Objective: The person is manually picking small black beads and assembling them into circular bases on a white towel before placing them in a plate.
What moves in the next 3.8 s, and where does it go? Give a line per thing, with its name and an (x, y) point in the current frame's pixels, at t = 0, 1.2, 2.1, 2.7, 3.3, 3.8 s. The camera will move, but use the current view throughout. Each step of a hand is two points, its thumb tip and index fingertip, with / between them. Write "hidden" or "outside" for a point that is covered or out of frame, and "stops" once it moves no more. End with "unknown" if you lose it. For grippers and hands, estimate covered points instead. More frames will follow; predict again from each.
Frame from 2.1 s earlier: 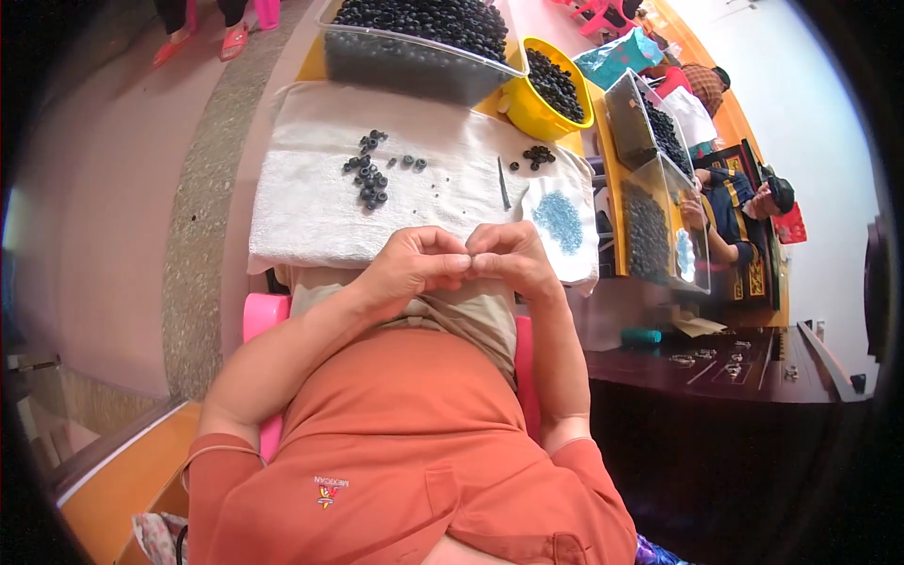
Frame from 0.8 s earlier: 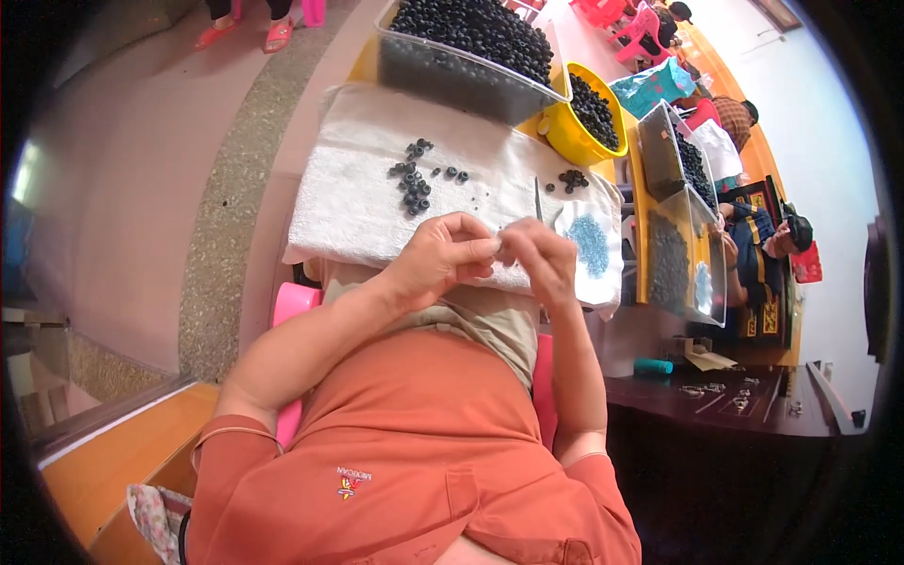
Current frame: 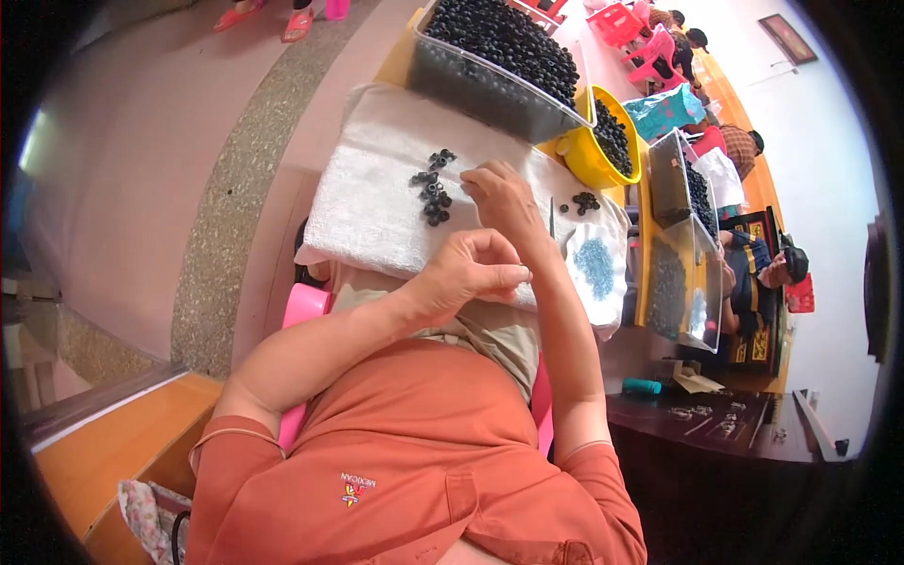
small black circular base: hidden (506, 241) (512, 256) (511, 260) (501, 256) (500, 259)
left hand: (520, 273)/(518, 267) (505, 254)/(498, 252) (506, 265)/(500, 259) (506, 267)/(499, 263) (495, 248)/(487, 244) (489, 250)/(480, 244)
right hand: (471, 190)/(466, 181) (514, 236)/(512, 230) (515, 260)/(516, 251) (512, 271)/(511, 256) (494, 264)/(505, 245) (493, 262)/(516, 226)

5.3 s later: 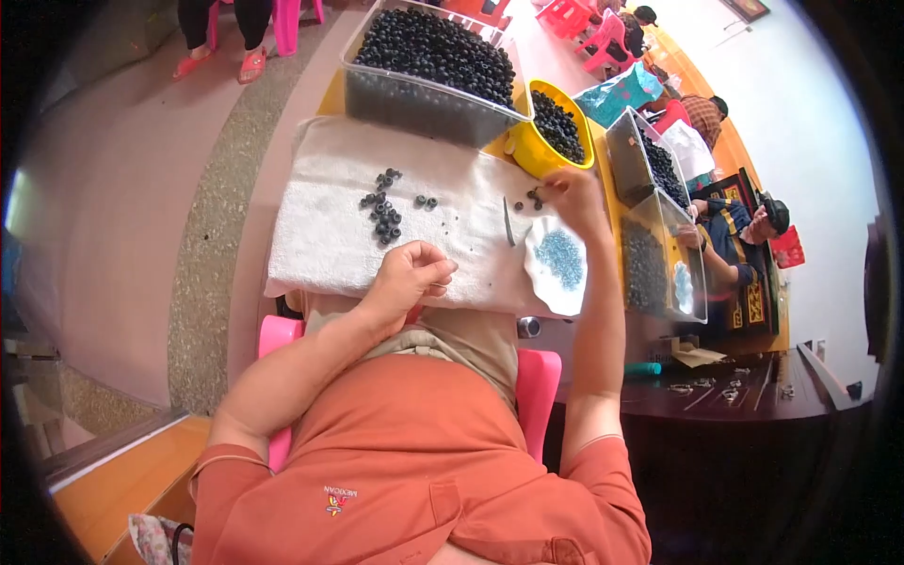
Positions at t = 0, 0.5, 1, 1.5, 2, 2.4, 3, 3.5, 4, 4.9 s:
small black circular base: (420, 201) (420, 201) (422, 200) (445, 255) (453, 261) (454, 267) (454, 267) (449, 265) (452, 267) (468, 233)
left hand: (453, 264)/(445, 262) (455, 268)/(448, 268) (454, 264)/(448, 265) (440, 253)/(432, 245) (444, 257)/(439, 253) (445, 264)/(443, 256) (445, 261)/(439, 252) (442, 259)/(434, 254) (445, 261)/(435, 258) (440, 253)/(434, 250)
right hand: (542, 194)/(545, 180) (470, 200)/(469, 186) (426, 208)/(426, 194) (443, 269)/(443, 248) (445, 273)/(454, 234) (444, 279)/(450, 250) (445, 276)/(453, 258) (450, 272)/(453, 258) (457, 273)/(458, 265) (479, 238)/(478, 234)

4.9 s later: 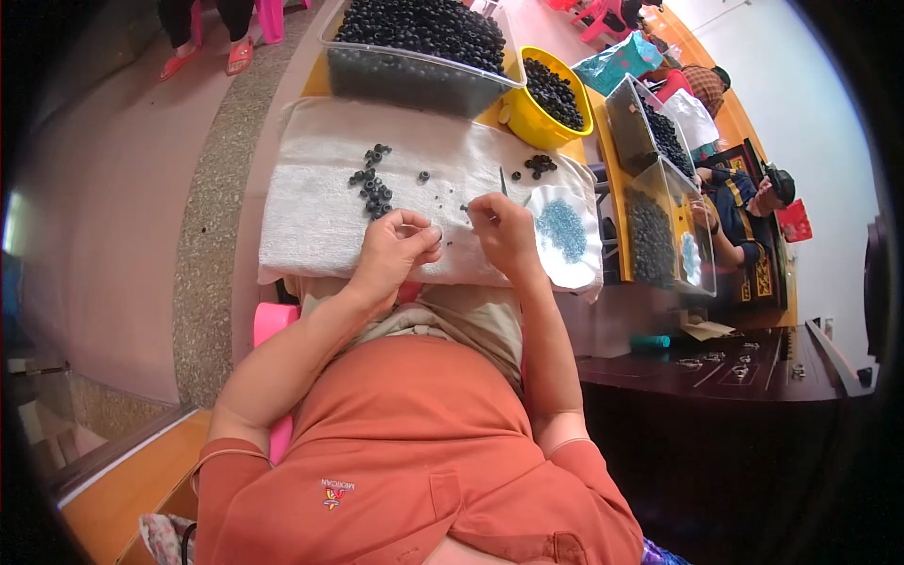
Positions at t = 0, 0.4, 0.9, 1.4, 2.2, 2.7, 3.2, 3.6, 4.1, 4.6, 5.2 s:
small black circular base: (465, 208) (453, 192) stops
left hand: (436, 230)/(430, 227) (439, 232)/(441, 226) (445, 244)/(442, 235) (447, 249)/(443, 242) (448, 250)/(444, 244) unknown
right hand: (477, 212)/(475, 208) (478, 213)/(477, 206) (545, 243)/(544, 234) (550, 244)/(547, 238) (550, 250)/(546, 240) (546, 248)/(547, 242) (547, 249)/(546, 244) (545, 248)/(544, 247) (489, 248)/(486, 249) (465, 244)/(465, 255) (463, 241)/(457, 249)

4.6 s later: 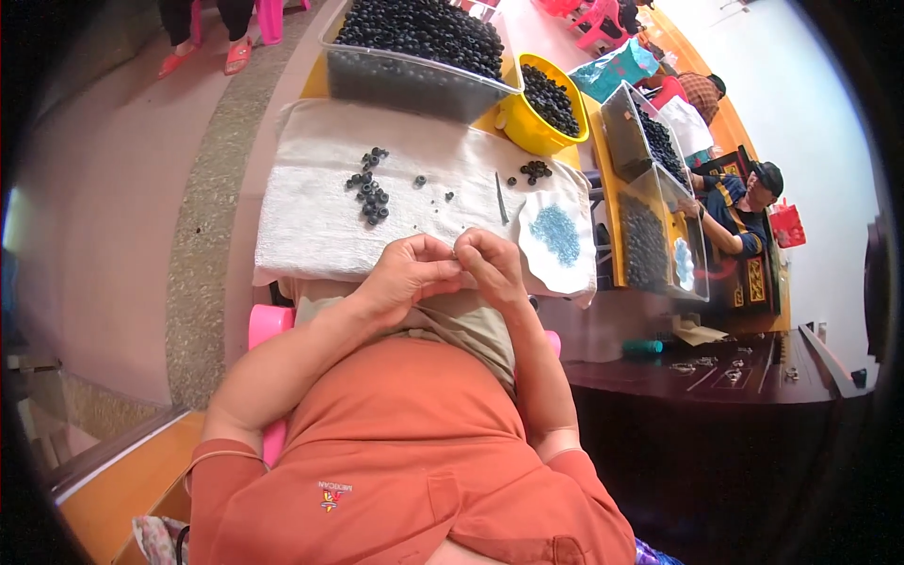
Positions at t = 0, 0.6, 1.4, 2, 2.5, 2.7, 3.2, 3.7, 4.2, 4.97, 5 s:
left hand: (455, 263)/(451, 257) (447, 254)/(444, 250) (444, 242)/(441, 239) (446, 245)/(438, 242) stops
right hand: (460, 247)/(459, 258) (458, 244)/(452, 253) (450, 259)/(448, 236) (457, 199)/(454, 190) (457, 206)/(456, 202) (460, 210)/(459, 207) (468, 223)/(461, 221) stops

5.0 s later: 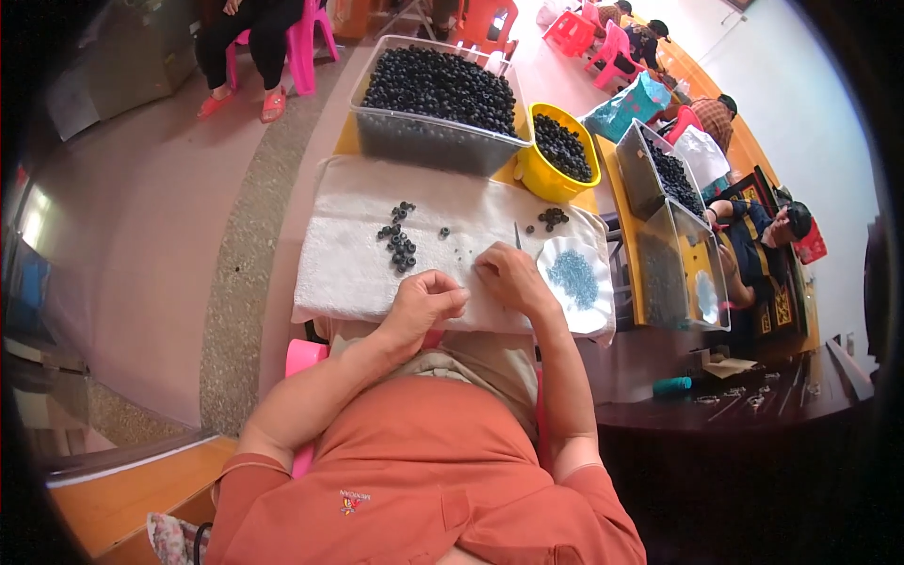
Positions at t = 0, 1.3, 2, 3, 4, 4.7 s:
small black circular base: hidden (465, 288) (454, 279) (463, 287) (488, 269) hidden
left hand: (464, 292)/(458, 292) (468, 299)/(459, 285) (455, 284)/(448, 276) (454, 284)/(449, 279) (455, 278)/(452, 279) (463, 287)/(456, 286)
right hand: (486, 268)/(484, 265) (476, 291)/(468, 289) (459, 299)/(455, 273) (460, 292)/(466, 261) (493, 276)/(495, 265) (520, 224)/(519, 211)

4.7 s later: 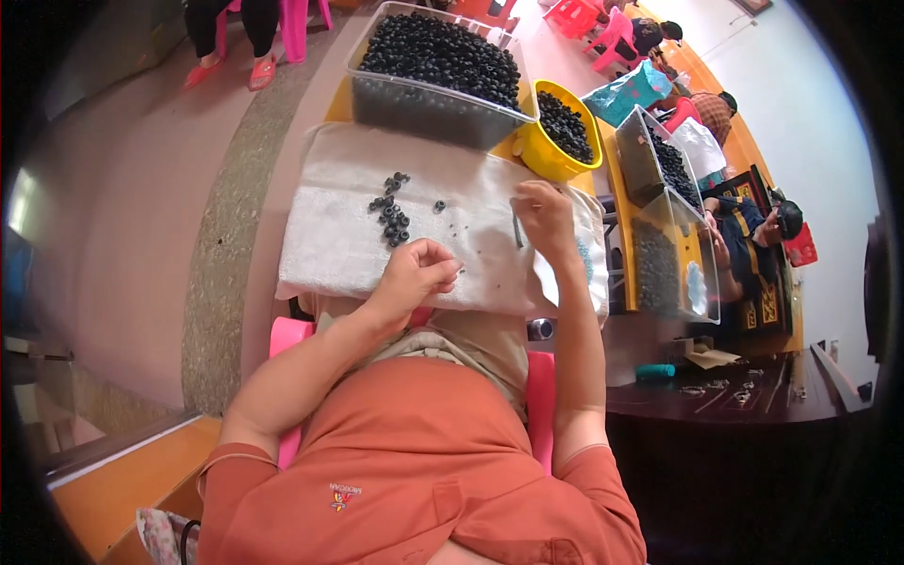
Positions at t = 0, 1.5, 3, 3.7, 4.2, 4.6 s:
small black circular base: (439, 206) (453, 256) hidden hidden (476, 281) (472, 280)
left hand: (459, 265)/(452, 264) (450, 259)/(446, 250) (451, 260)/(445, 257) (457, 264)/(451, 263) (469, 282)/(466, 276) (466, 278)/(462, 274)
right hand: (519, 202)/(519, 188) (456, 274)/(457, 243) (567, 289)/(563, 289) (521, 276)/(518, 268) (479, 285)/(477, 277) (475, 290)/(475, 282)

